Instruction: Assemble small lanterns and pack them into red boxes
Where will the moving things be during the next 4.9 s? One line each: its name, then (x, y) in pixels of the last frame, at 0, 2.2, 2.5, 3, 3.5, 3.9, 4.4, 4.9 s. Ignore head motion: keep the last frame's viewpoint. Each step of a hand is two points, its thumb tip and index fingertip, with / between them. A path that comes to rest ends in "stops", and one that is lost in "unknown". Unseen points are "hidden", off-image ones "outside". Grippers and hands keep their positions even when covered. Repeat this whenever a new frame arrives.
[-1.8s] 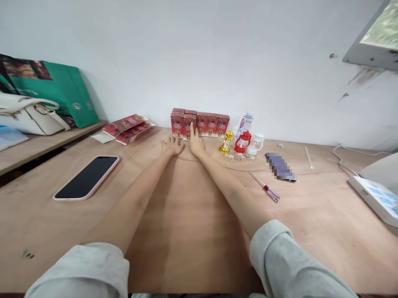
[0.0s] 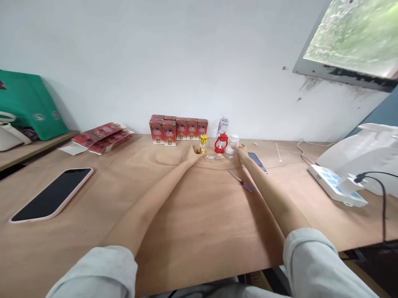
gold lantern: (202, 144) (165, 156) stops
white lantern: (232, 147) (201, 156) (216, 152) stops
red lantern: (221, 143) (221, 143) (221, 143) (199, 147) (193, 153) stops
left hand: (206, 153)/(195, 144) (170, 169)/(168, 160) (169, 167)/(166, 155) (168, 180)/(166, 175) (186, 181)/(187, 182) (192, 178)/(193, 180) (186, 180)/(186, 178) (172, 185)/(169, 180)
right hand: (232, 146)/(241, 142) (198, 162)/(200, 155) (216, 156)/(223, 147) (195, 141)/(200, 135) (195, 151)/(192, 141) (244, 153)/(237, 150) (242, 163)/(239, 162) (273, 162)/(269, 161)

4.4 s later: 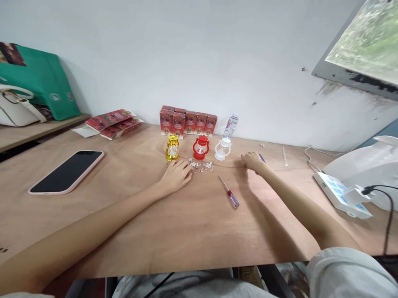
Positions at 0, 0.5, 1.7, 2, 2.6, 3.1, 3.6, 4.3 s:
gold lantern: (172, 148) (172, 148) (173, 150) (168, 159) (167, 158) (178, 167) (179, 169) (180, 173)
red-handled screwdriver: (229, 193) (229, 193) (229, 193) (229, 193) (245, 179) (252, 177) stops
left hand: (191, 173)/(191, 172) (177, 176)/(175, 171) (175, 168)/(170, 158) (173, 164)/(163, 155) (176, 167)/(167, 157) (177, 173)/(177, 162) (178, 174)/(178, 163) (176, 175)/(181, 167)
right hand: (247, 163)/(243, 161) (278, 165)/(274, 164) (174, 156)/(182, 152) (174, 173)/(177, 169) (244, 179)/(241, 181) (197, 168)/(198, 168) (197, 168)/(198, 169) (192, 178)/(193, 183)

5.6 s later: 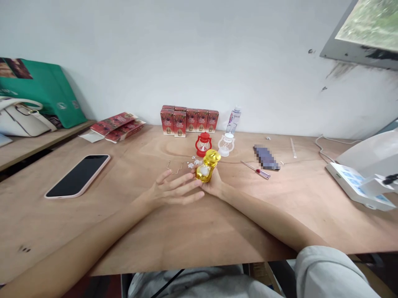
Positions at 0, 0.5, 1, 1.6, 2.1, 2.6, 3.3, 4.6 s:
gold lantern: hidden (197, 166) (183, 172) (174, 169) (178, 174) (181, 179) stops
left hand: (190, 188)/(200, 195) (188, 181)/(202, 185) (186, 178)/(197, 176) (174, 168)/(177, 161) (181, 173)/(182, 165) (184, 178)/(188, 172) (183, 176)/(186, 170) (183, 175)/(186, 170)

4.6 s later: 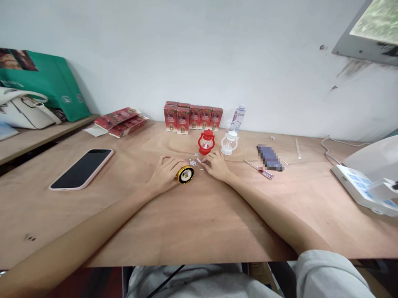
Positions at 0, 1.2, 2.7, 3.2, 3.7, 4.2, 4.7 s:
right hand: (202, 164)/(202, 164) (190, 175)/(189, 178) (208, 163)/(208, 161) (205, 163)/(204, 162) (203, 164)/(203, 164) (202, 163)/(202, 163) (193, 175)/(193, 176)

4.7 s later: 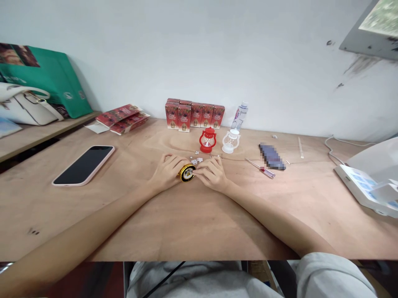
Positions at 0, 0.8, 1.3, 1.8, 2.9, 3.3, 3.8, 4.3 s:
right hand: (194, 173)/(193, 174) (189, 179)/(193, 167) (191, 175)/(194, 165) (194, 170)/(192, 161) (193, 173)/(191, 173) (193, 177)/(190, 177) (196, 175)/(187, 174) (193, 174)/(188, 171)

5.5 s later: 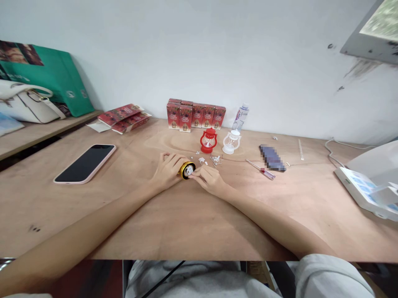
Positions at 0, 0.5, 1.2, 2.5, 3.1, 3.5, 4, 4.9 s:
right hand: (191, 177)/(193, 178) (190, 177)/(196, 182) (188, 179)/(195, 170) (191, 178)/(194, 179) (191, 177)/(193, 178) (192, 175)/(192, 176) (187, 182)/(194, 168) (203, 160)/(201, 159)

